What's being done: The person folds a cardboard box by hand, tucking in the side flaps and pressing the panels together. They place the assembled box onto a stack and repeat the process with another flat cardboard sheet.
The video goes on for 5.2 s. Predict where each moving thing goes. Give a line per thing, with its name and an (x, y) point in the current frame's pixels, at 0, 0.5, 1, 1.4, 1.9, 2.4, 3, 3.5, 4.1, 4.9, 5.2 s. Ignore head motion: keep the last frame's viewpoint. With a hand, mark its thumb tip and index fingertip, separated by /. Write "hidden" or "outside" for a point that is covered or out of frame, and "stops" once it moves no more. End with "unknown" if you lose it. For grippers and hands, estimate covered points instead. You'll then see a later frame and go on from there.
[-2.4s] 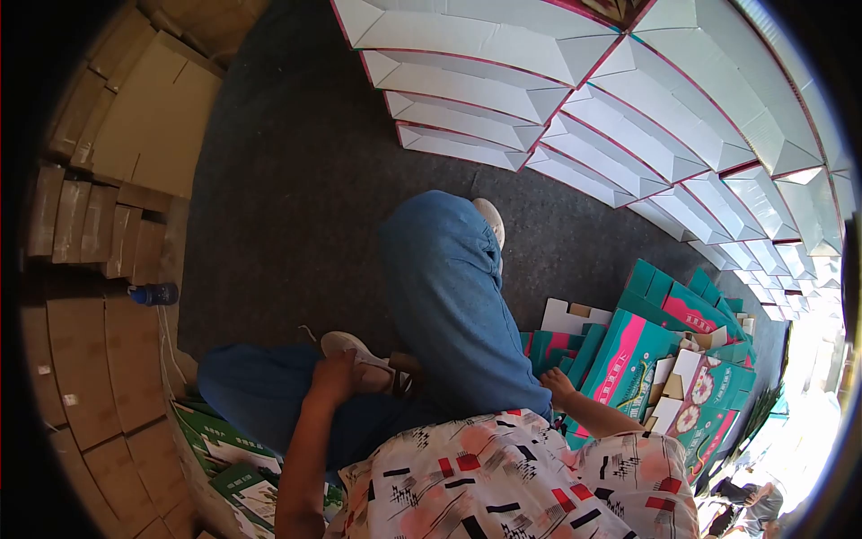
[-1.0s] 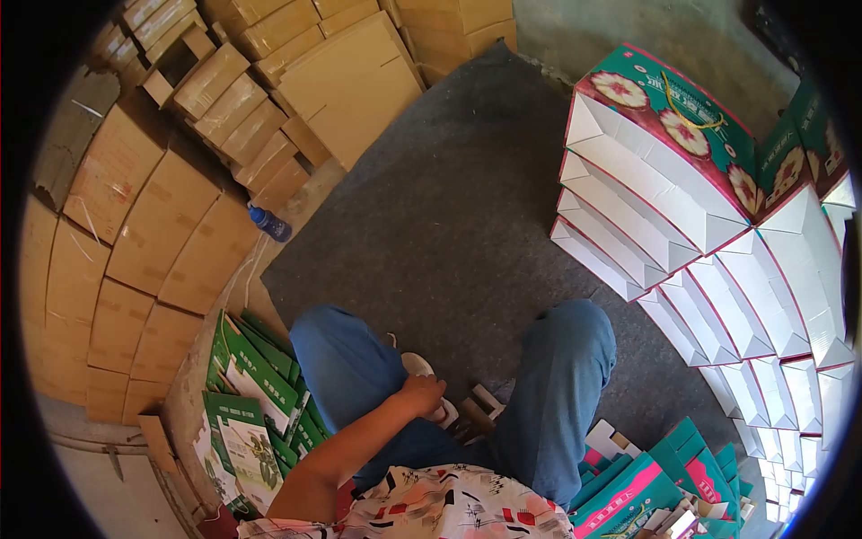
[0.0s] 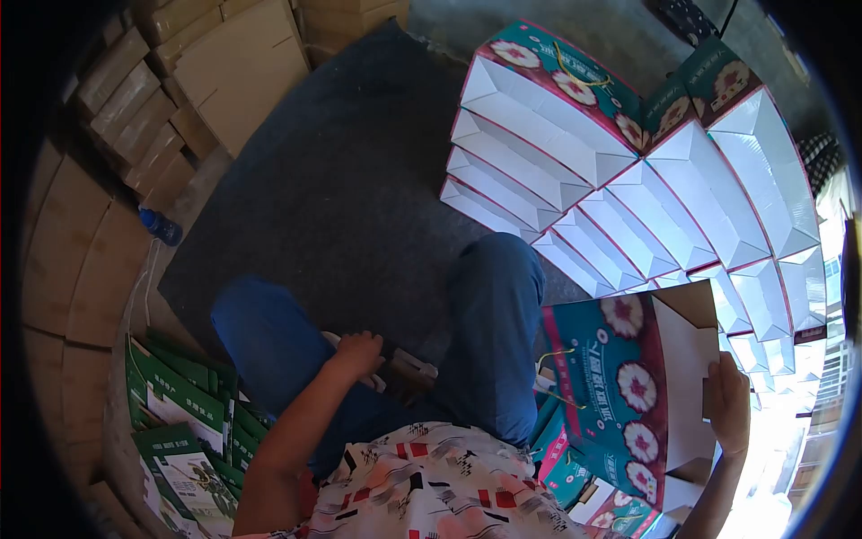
teal and pink cardboard gift box: (630, 393) (645, 279) (633, 15) (347, 145) (239, 61) (322, 174) (376, 216) (365, 232) (375, 205) (366, 196) (358, 204)
left hand: (381, 361)/(375, 345) (381, 354)/(376, 334) (319, 181)/(257, 102) (273, 208)/(281, 182) (152, 133)/(164, 128) (303, 251)/(294, 240) (414, 350)/(383, 300) (371, 227)/(353, 208) (344, 286)/(332, 240) (380, 274)/(362, 248) (373, 276)/(362, 252)
right hand: (717, 363)/(711, 368) (782, 282)/(772, 277) (646, 65)/(634, 66) (430, 31)/(423, 7) (714, 97)/(708, 7) (659, 34)/outside (381, 175)/(387, 177) (381, 219)/(383, 205) (418, 177)/(419, 169) (409, 140)/(409, 113) (392, 152)/(404, 110)

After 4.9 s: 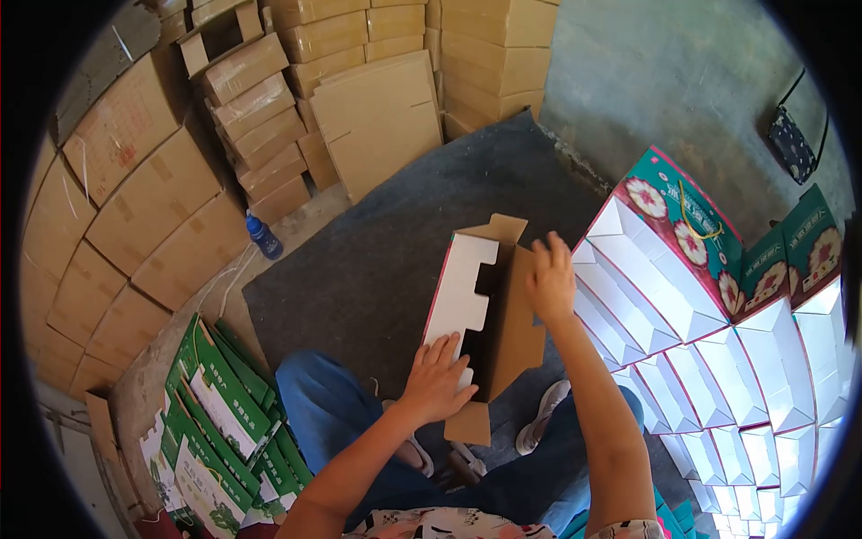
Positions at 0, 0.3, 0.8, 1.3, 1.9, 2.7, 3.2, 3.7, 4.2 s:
teal and pink cardboard gift box: (485, 321) (476, 326) (484, 321) (491, 310) (488, 324) (474, 342) (475, 342) (474, 347) (474, 350)
left hand: (474, 389)/(464, 358) (466, 387)/(463, 360) (453, 380)/(463, 356) (462, 379)/(451, 339) (496, 401)/(477, 370) (463, 398)/(438, 367) (468, 401)/(454, 369) (473, 409)/(462, 377) (420, 393)/(390, 367)
right hand: (534, 268)/(540, 242) (516, 277)/(536, 238) (527, 327)/(528, 318) (525, 249)/(540, 217) (528, 278)/(535, 274) (521, 283)/(553, 320) (517, 304)/(528, 286) (511, 367)/(509, 334) (538, 301)/(555, 283)

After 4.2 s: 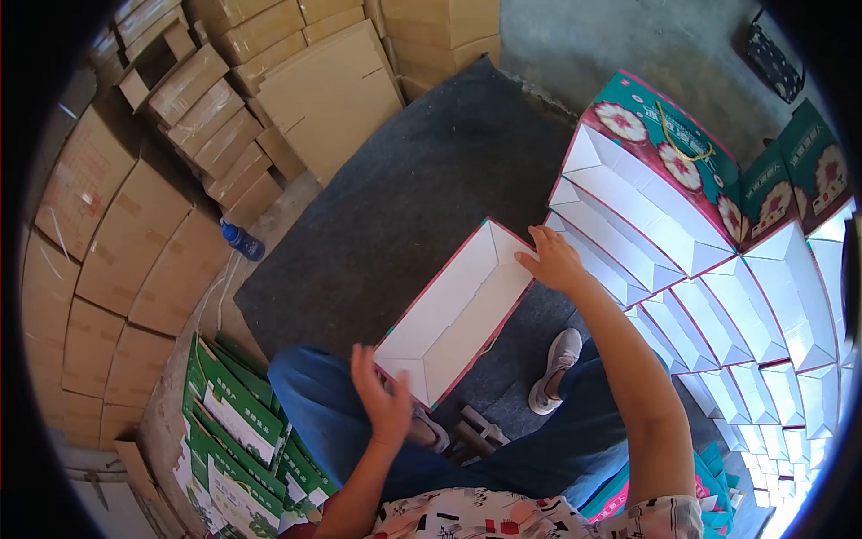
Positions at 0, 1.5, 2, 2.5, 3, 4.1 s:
teal and pink cardboard gift box: (455, 315) (466, 333) (466, 333) (468, 332) (467, 332) (474, 345)
left hand: (405, 371)/(370, 349) (375, 346)/(381, 339) (385, 313)/(375, 325) (431, 344)/(415, 337) (398, 361)/(400, 335) (417, 351)/(402, 348)
right hand: (519, 252)/(536, 228) (539, 288)/(539, 293) (520, 306)/(528, 286) (528, 298)/(529, 284) (534, 282)/(539, 260) (507, 328)/(507, 292)

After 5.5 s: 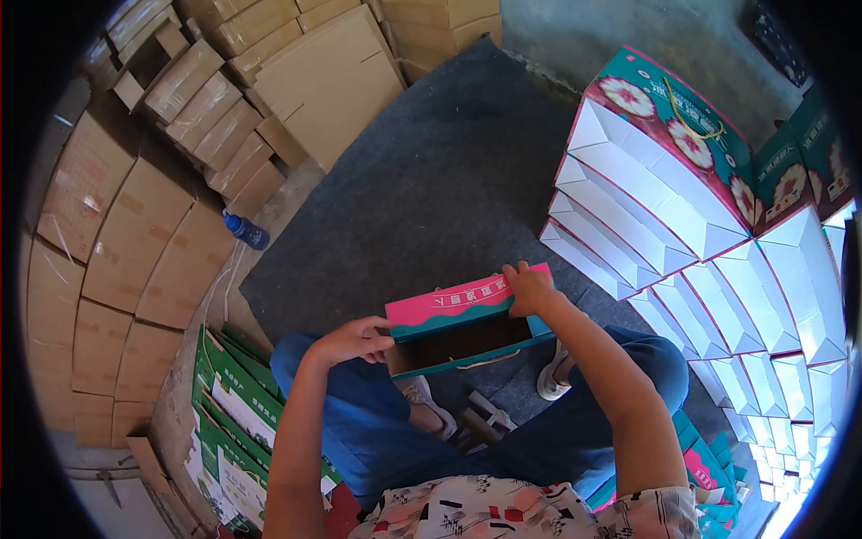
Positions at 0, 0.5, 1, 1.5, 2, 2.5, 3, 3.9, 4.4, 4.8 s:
teal and pink cardboard gift box: (469, 323) (473, 322) (481, 322) (478, 322) (482, 333) (472, 303) (437, 250) (688, 113) (683, 102) (684, 125)
left hand: (391, 340)/(390, 330) (426, 342)/(383, 302) (423, 339)/(381, 301) (422, 338)/(382, 301) (404, 383)/(387, 333) (406, 321)/(400, 320) (375, 308)/(371, 297) (596, 48)/(580, 50) (598, 64)/(586, 61) (576, 98)/(561, 85)
right hand: (514, 309)/(508, 271) (511, 309)/(509, 262) (543, 305)/(557, 303) (534, 317)/(549, 308) (581, 343)/(577, 313) (548, 278)/(554, 283) (526, 259)/(538, 229) (775, 167)/(793, 150) (759, 142)/(777, 121) (756, 238)/(768, 204)

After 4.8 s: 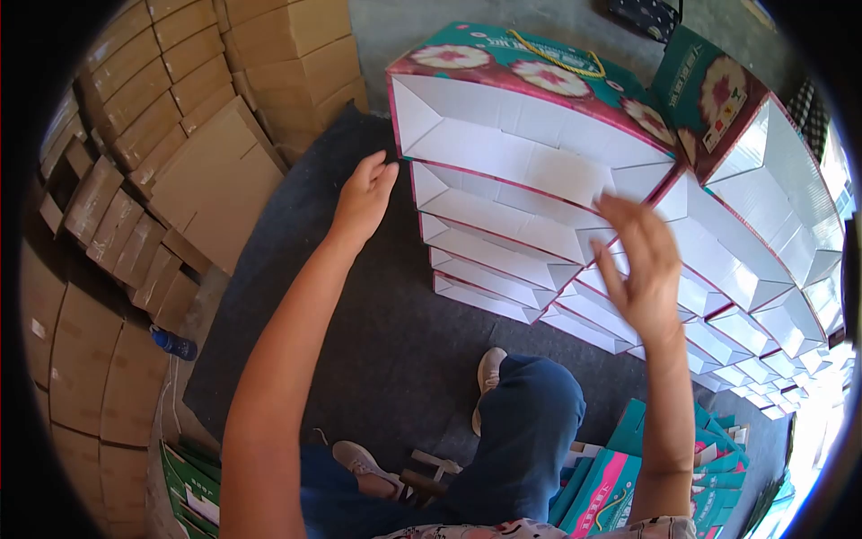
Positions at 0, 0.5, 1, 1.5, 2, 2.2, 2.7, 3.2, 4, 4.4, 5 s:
teal and pink cardboard gift box: (610, 499) (610, 499) (610, 499) (609, 513) (612, 508) (616, 504) (616, 521) outside (317, 417) (302, 443) (277, 364)
left hand: (395, 167)/(385, 156) (389, 461)/(382, 446) (394, 491)/(388, 474) (392, 488)/(385, 474) (391, 491)/(383, 476) (393, 490)/(385, 475) (401, 487)/(392, 475) (400, 483)/(391, 468) (302, 462)/(242, 417) (262, 420)/(269, 394) (185, 386)/(195, 373)
right hand: (604, 244)/(606, 203) (574, 485)/(576, 466) (634, 480)/(662, 461) (638, 506)/(663, 483) (675, 482)/(681, 473) (689, 482)/(698, 475) (677, 460)/(685, 447) (742, 427)/(738, 409) (300, 314)/(268, 228) (247, 407)/(217, 391) (341, 377)/(327, 349)

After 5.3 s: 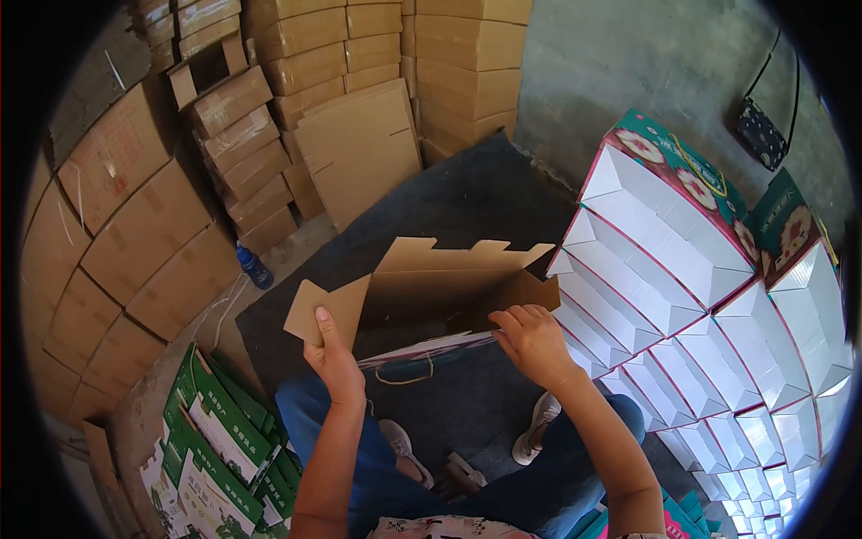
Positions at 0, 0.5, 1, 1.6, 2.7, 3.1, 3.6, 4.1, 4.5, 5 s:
teal and pink cardboard gift box: (434, 307) (467, 347) (489, 355) (514, 354) (481, 369) (486, 364) (490, 359) (488, 363) (484, 360) (473, 346)
left hand: (317, 311)/(331, 301) (447, 451)/(447, 426) (472, 324)/(448, 307) (470, 387)/(476, 340) (466, 381)/(466, 342) (477, 384)/(467, 350) (483, 435)/(472, 399) (508, 449)/(492, 416) (447, 422)/(461, 405) (441, 377)/(422, 348)
right hand: (501, 333)/(497, 319) (489, 344)/(481, 335) (515, 358)/(507, 348) (554, 315)/(556, 307) (485, 477)/(493, 454) (488, 417)/(499, 407) (502, 312)/(531, 274) (503, 323)/(505, 303) (534, 350)/(555, 350) (550, 327)/(550, 334)

